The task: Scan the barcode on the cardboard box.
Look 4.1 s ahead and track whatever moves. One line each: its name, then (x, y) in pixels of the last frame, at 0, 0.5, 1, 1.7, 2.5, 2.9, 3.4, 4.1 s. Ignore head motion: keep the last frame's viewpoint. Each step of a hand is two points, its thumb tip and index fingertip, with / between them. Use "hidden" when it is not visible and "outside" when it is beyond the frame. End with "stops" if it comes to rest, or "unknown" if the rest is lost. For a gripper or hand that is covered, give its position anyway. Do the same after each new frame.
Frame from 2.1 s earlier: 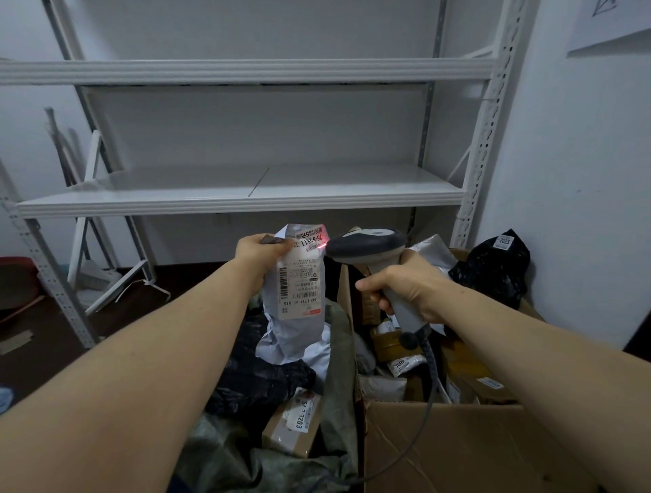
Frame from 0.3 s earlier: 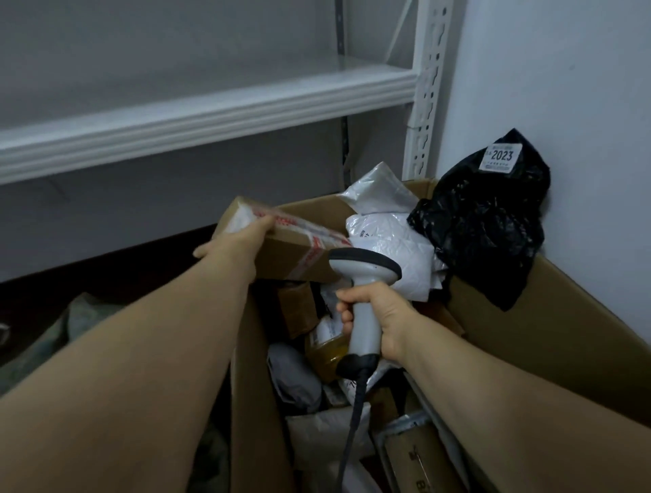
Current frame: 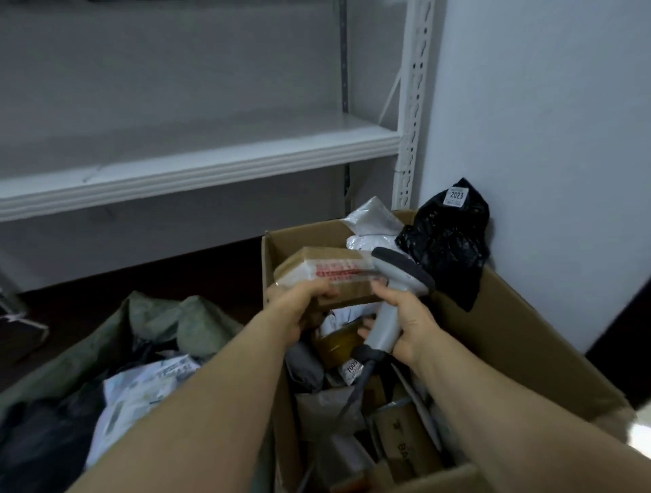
handheld barcode scanner: (395, 293) (391, 328) (413, 303) (356, 304) (240, 381) (213, 387) (215, 383) (132, 410)
long cardboard parcel with red-printed tape: (328, 276) (296, 346) (295, 331) (196, 290) (143, 317) (123, 311) (140, 296) (115, 315)
left hand: (339, 292)/(304, 287) (333, 455)/(240, 280) (252, 381)/(277, 357) (202, 439)/(234, 320) (191, 384)/(102, 338) (189, 370)/(97, 342) (197, 362)/(150, 323) (166, 383)/(95, 332)
right hand: (365, 286)/(367, 294) (326, 320)/(350, 318) (374, 309)/(362, 303) (297, 315)/(313, 308) (137, 371)/(158, 431) (94, 345)/(119, 420) (103, 331)/(121, 421) (59, 489)/outside

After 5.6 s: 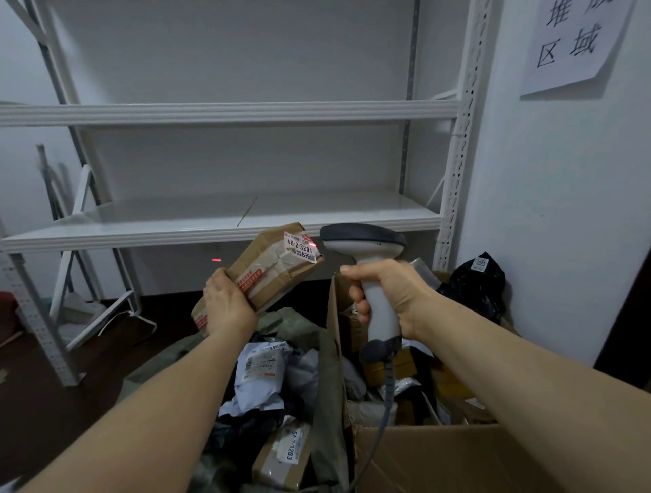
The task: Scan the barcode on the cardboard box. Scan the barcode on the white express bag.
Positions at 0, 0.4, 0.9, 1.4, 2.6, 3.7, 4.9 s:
handheld barcode scanner: (370, 266) (364, 267) (363, 285) (351, 329) (453, 338) (435, 305) (422, 290)
long cardboard parcel with red-printed tape: (260, 276) (258, 280) (255, 281) (267, 354) hidden (298, 323) (298, 323)
long white express bag: hidden hidden hidden (393, 311) (425, 311) (403, 296) (363, 282)
left hand: (257, 306)/(226, 274) (257, 312)/(224, 280) (261, 319)/(214, 294) (288, 369)/(256, 331) (411, 327)/(399, 310) (383, 294)/(382, 294) (346, 284)/(347, 277)
right hand: (337, 273)/(348, 281) (332, 273)/(344, 282) (333, 283)/(341, 295) (330, 331)/(334, 341) (438, 334)/(442, 335) (421, 321)/(425, 316) (406, 312)/(415, 312)

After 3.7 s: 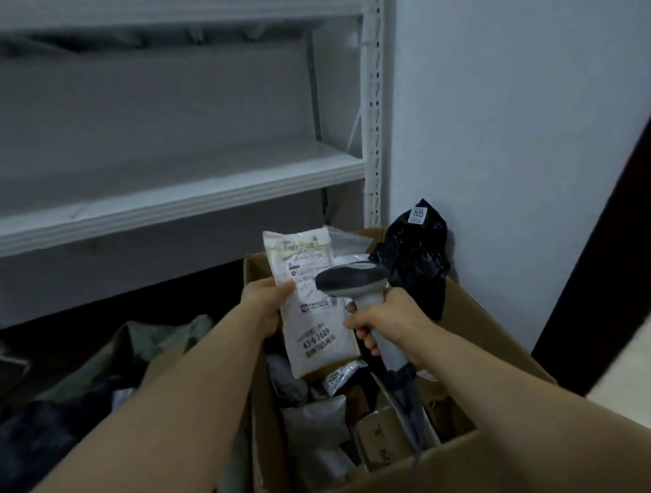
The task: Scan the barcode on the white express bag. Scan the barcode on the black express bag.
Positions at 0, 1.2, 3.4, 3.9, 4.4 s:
handheld barcode scanner: (364, 297) (325, 306) (285, 360) (466, 303) (456, 293)
long white express bag: (310, 302) (227, 303) (160, 440) (134, 410) (134, 410)
black express bag labeled 2023: (415, 254) (415, 254) (415, 254) (415, 254) (426, 243)
left hand: (294, 288)/(296, 286) (215, 299)/(213, 288) (138, 367)/(137, 379) (388, 267)/(394, 262) (429, 238)/(415, 205)
right hand: (347, 324)/(351, 318) (306, 349)/(317, 355) (270, 397)/(279, 401) (435, 303)/(440, 308) (435, 292)/(439, 295)

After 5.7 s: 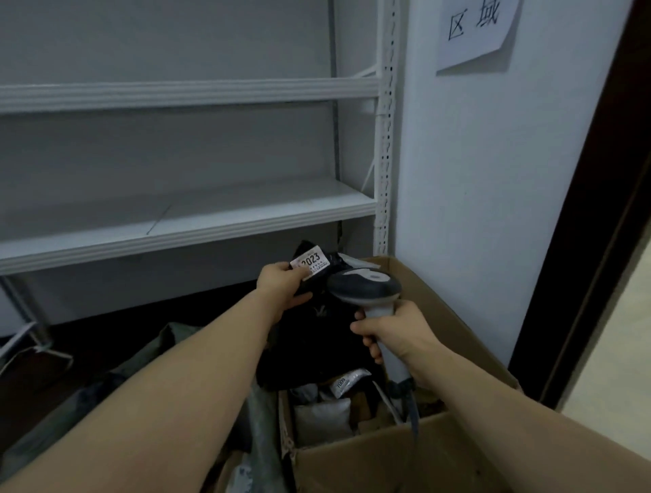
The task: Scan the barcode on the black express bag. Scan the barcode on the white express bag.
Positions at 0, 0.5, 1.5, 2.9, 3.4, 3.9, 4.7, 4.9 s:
handheld barcode scanner: (373, 307) (376, 300) (296, 321) (184, 343) (210, 224) (275, 311) (418, 328) (405, 317)
black express bag labeled 2023: (310, 325) (317, 326) (193, 351) (177, 371) stops
large green woven sack: (142, 407) (142, 407) (142, 407) (161, 490) (161, 370) (185, 431) (159, 380) (159, 380)
left hand: (309, 269)/(308, 271) (315, 279)/(318, 274) (199, 339)/(187, 338) (52, 468)/outside unknown
right hand: (352, 327)/(358, 321) (360, 323)/(365, 321) (275, 347)/(285, 347) (159, 364)/(172, 353) (185, 236)/(208, 225) (241, 327)/(278, 318) (399, 329)/(403, 333) (389, 320)/(391, 322)

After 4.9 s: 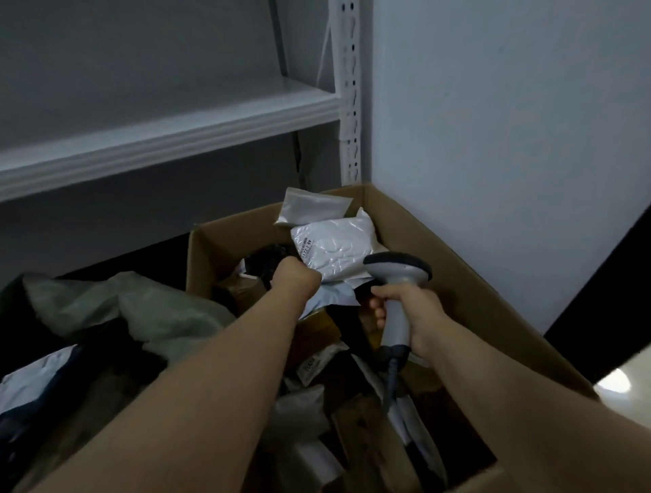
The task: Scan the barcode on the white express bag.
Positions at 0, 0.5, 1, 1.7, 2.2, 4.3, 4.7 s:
handheld barcode scanner: (397, 290) (382, 293) (407, 285) (348, 427) outside (206, 376) (321, 353)
puffy white express bag: (336, 245) (341, 244) (349, 252) (206, 320) (150, 361) hidden outside
flat white express bag labeled 2003: hidden hidden hidden hidden hidden outside (154, 385)
left hand: (311, 282)/(301, 283) (335, 260)/(309, 264) (343, 246)/(333, 250) (200, 325)/(211, 309) (171, 337)/(177, 320) unknown
right hand: (369, 296)/(373, 301) (360, 295)/(362, 298) (373, 301)/(376, 296) outside unknown

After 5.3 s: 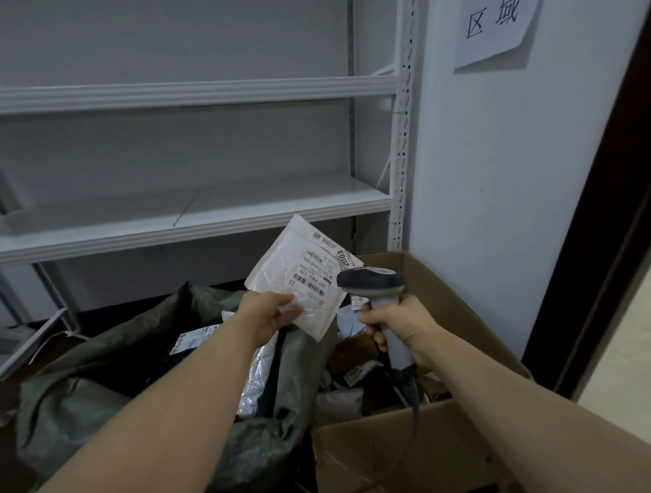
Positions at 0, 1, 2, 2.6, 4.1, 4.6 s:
handheld barcode scanner: (381, 300) (354, 290) (353, 272) (355, 270) (357, 295) (428, 320)
flat white express bag labeled 2003: (303, 276) (287, 263) (284, 266) (282, 267) (237, 369) (237, 369)
left hand: (295, 303)/(292, 299) (284, 292)/(272, 291) (281, 298)/(266, 294) (276, 300)/(263, 296) (227, 316)/(226, 326) unknown
right hand: (359, 320)/(365, 318) (324, 296)/(330, 309) (324, 271)/(323, 282) (327, 266)/(329, 277) (336, 281)/(338, 294) (407, 317)/(411, 320)

